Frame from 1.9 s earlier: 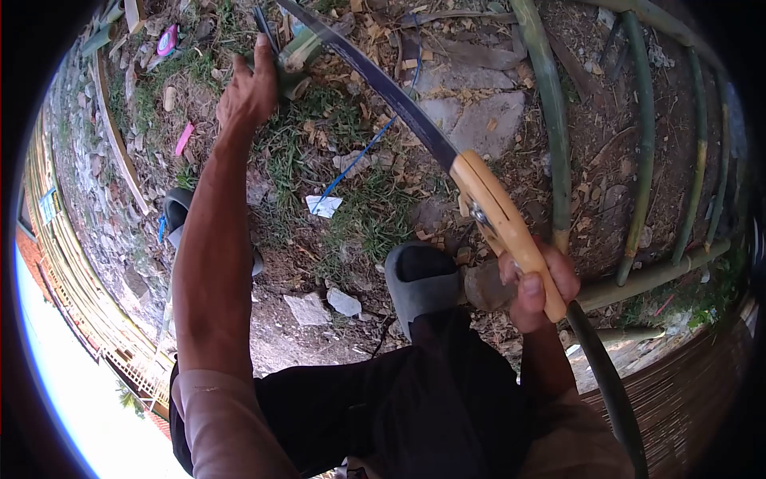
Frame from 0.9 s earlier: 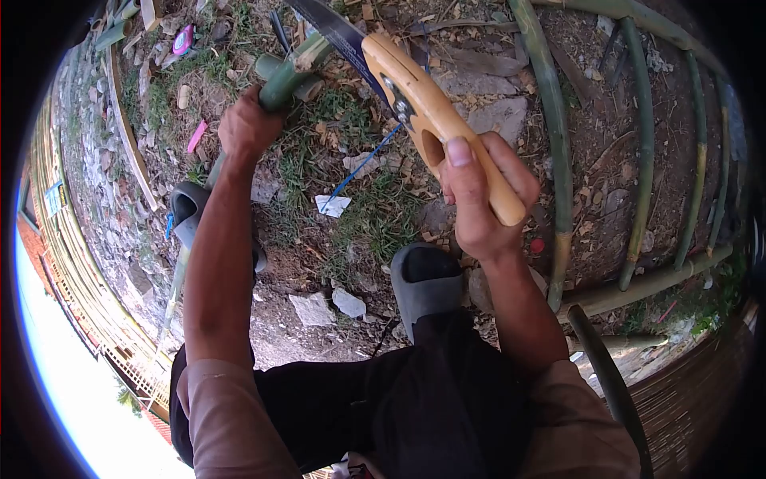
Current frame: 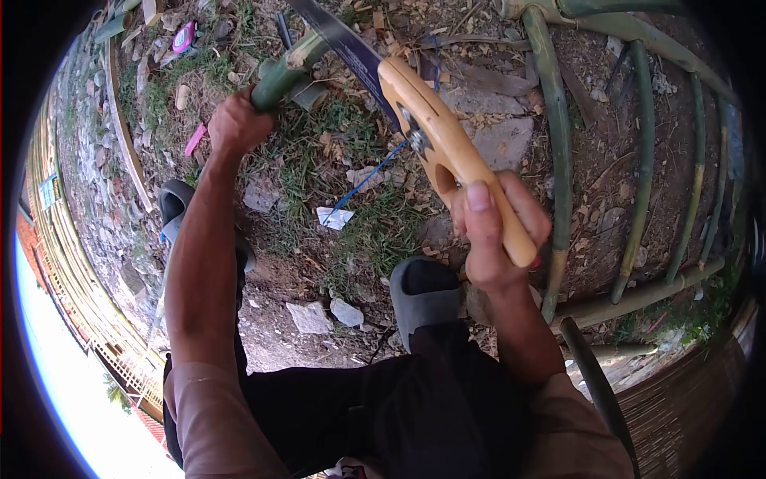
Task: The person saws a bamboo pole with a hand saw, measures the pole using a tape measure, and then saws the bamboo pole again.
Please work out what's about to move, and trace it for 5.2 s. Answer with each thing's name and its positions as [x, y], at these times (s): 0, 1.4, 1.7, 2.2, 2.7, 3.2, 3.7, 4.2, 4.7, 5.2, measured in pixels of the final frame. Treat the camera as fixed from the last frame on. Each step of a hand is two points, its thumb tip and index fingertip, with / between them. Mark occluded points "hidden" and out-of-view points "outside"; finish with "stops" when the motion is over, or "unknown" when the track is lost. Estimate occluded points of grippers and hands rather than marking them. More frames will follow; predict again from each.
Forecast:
hand saw with blue blade and wooden handle: [376, 78] [385, 89] [427, 144] [378, 95] [434, 176] [375, 96] [379, 115] [419, 174] [364, 95] [514, 189]
long green bamboo pole: [261, 98] [210, 171] [209, 174] [265, 104] [207, 178] stops
left hand: [275, 110]/[266, 91] [275, 110]/[264, 90] [275, 111]/[265, 91] [274, 116]/[267, 94] [274, 113]/[265, 96] [273, 115]/[261, 94] [274, 122]/[263, 101] [271, 119]/[261, 98] [273, 117]/[261, 95] [271, 114]/[249, 102]
right hand: [462, 189]/[469, 210] [479, 199]/[474, 216] [520, 278]/[500, 258] [463, 199]/[464, 217] [519, 306]/[500, 299] [480, 218]/[468, 222] [464, 235]/[459, 246] [491, 301]/[480, 286] [452, 200]/[454, 217] [582, 394]/[561, 367]

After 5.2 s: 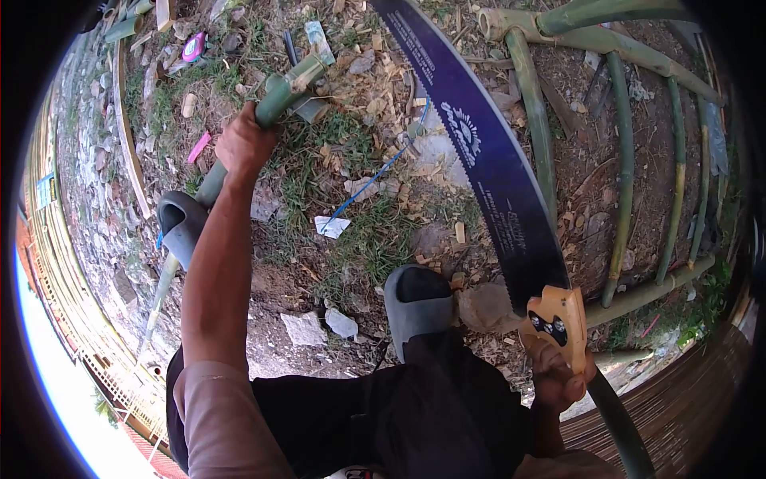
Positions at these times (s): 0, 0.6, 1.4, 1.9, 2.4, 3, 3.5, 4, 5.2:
hand saw with blue blade and wooden handle: [500, 192] [458, 186] [418, 177] [434, 200] [408, 160] [392, 144] [400, 162] [386, 162] [387, 175]
long green bamboo pole: [212, 186] [216, 195] [211, 197] [209, 198] [208, 198] [207, 191] [234, 173] [230, 166] [214, 193]
left hand: [275, 126]/[255, 113] [275, 136]/[257, 118] [289, 139]/[272, 121] [287, 139]/[275, 122] [284, 135]/[273, 118] [281, 128]/[269, 111] [276, 146]/[270, 145] [274, 144]/[272, 140] [283, 135]/[265, 109]
right hand: [581, 379]/[557, 358] [551, 348]/[530, 327] [513, 311]/[494, 303] [533, 343]/[521, 332] [501, 278]/[496, 284] [478, 272]/[474, 280] [481, 308]/[479, 286] [459, 288]/[463, 280] [456, 299]/[464, 298]

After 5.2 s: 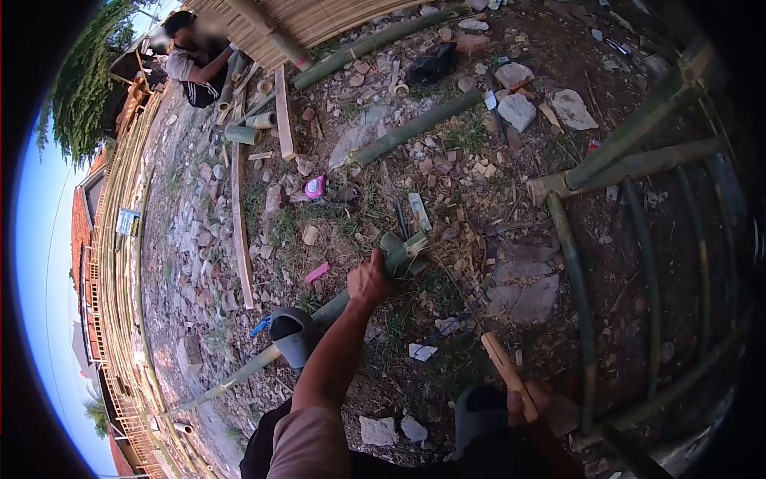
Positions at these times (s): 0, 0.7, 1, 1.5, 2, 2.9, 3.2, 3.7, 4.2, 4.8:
hand saw with blue blade and wooden handle: [469, 314] [464, 301] [458, 291] [453, 285] [453, 283] [478, 285] [472, 291] [458, 295] [467, 296] [483, 321]
long green bamboo pole: [332, 310] [382, 269] [330, 301] [389, 266] [391, 270] [340, 315] [341, 314] [330, 308] [341, 305] [347, 302]
left hand: [392, 279]/[379, 257] [399, 282]/[386, 266] [409, 260]/[383, 257] [406, 249]/[387, 271] [399, 247]/[387, 271] [422, 276]/[388, 277] [421, 275]/[389, 271] [413, 254]/[390, 256] [427, 253]/[392, 262] [427, 248]/[386, 258]
right hand: [511, 391]/[517, 393] [505, 384]/[509, 375] [500, 372]/[504, 368] [491, 367]/[500, 369] [486, 368]/[498, 372] [525, 367]/[519, 366] [524, 371]/[519, 367] [493, 378]/[503, 379] [506, 378]/[513, 379] [536, 405]/[533, 403]

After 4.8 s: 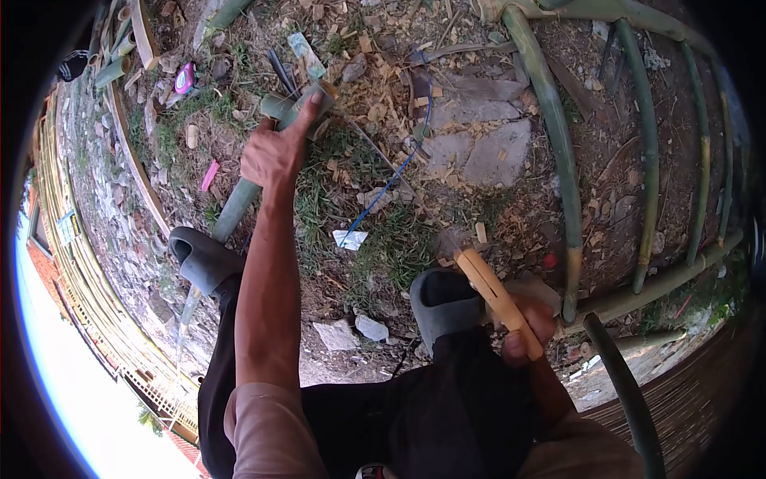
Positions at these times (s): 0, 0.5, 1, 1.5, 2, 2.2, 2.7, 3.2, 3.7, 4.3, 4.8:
hand saw with blue blade and wooden handle: [419, 198] [434, 206] [407, 176] [392, 145] [438, 193] [379, 137] [403, 162] [442, 199] [380, 136] [434, 198] [384, 148]
left hand: [319, 102]/[276, 129] [323, 102]/[283, 133] [308, 98]/[280, 128] [275, 101]/[276, 127] [275, 102]/[276, 127] stops
right hand: [510, 335]/[505, 320] [527, 338]/[518, 322] [497, 300]/[487, 284] [491, 264]/[478, 264] [531, 321]/[515, 309] [473, 242]/[468, 244] [496, 276]/[483, 272] [524, 326]/[513, 312] [470, 248]/[463, 245] [516, 315]/[502, 299] [470, 254]/[464, 247]

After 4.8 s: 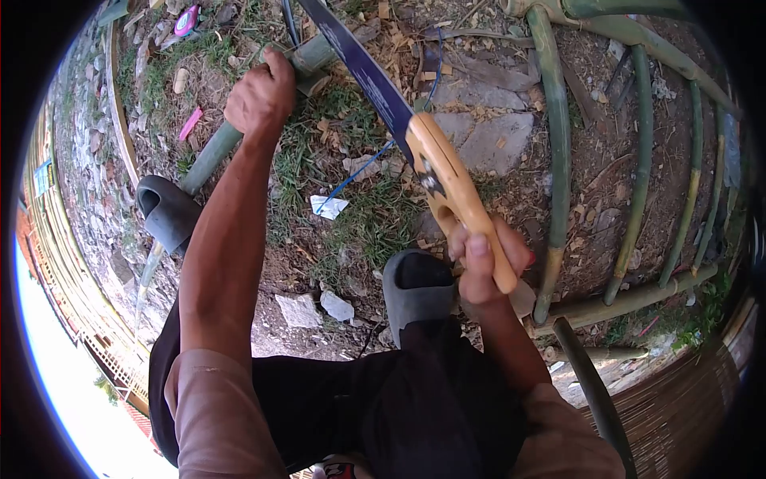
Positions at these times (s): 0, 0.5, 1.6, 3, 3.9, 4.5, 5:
hand saw with blue blade and wooden handle: [390, 108] [369, 85] [358, 74] [378, 94] [462, 85] [443, 103] [449, 102]
long green bamboo pole: [211, 157] [210, 159] [210, 154] [206, 154] [206, 146] [209, 151] [230, 158]
left hand: [273, 47]/[268, 77] [268, 51]/[264, 80] [269, 46]/[262, 73] [264, 53]/[261, 74] [262, 38]/[250, 74] [211, 180]/[210, 133] [223, 177]/[205, 171]
right hand: [466, 232]/[457, 225] [433, 213]/[436, 219] [431, 201]/[431, 198] [429, 209]/[434, 222] [495, 217]/[509, 213] [463, 277]/[475, 229] [273, 123]/[249, 90]

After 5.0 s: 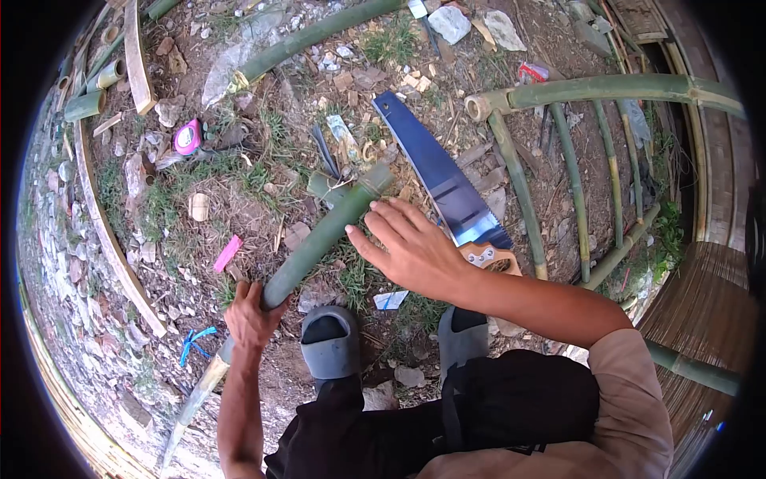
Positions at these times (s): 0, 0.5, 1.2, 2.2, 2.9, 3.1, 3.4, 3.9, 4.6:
long green bamboo pole: [285, 281] [310, 245] [336, 210] stops
pink and blue tape measure: [188, 138] [188, 138] [196, 126] [328, 268] [361, 290] [360, 291] [317, 313] [311, 260] [240, 318]
left hand: [285, 301]/[263, 298] [291, 315]/[265, 270] [215, 130]/[186, 113] [339, 273]/[318, 247] [388, 304]/[370, 270] [389, 298]/[376, 280] [325, 306]/[321, 301] [321, 247]/[318, 260] [252, 307]/[250, 314]
right hand: [381, 247]/[358, 224] [425, 133]/[416, 112] [413, 253]/[421, 215] [325, 296]/[326, 243] [378, 307]/[355, 279] [380, 299]/[361, 275] [434, 190]/[426, 176] [491, 70]/[494, 65] [479, 65]/[482, 61]

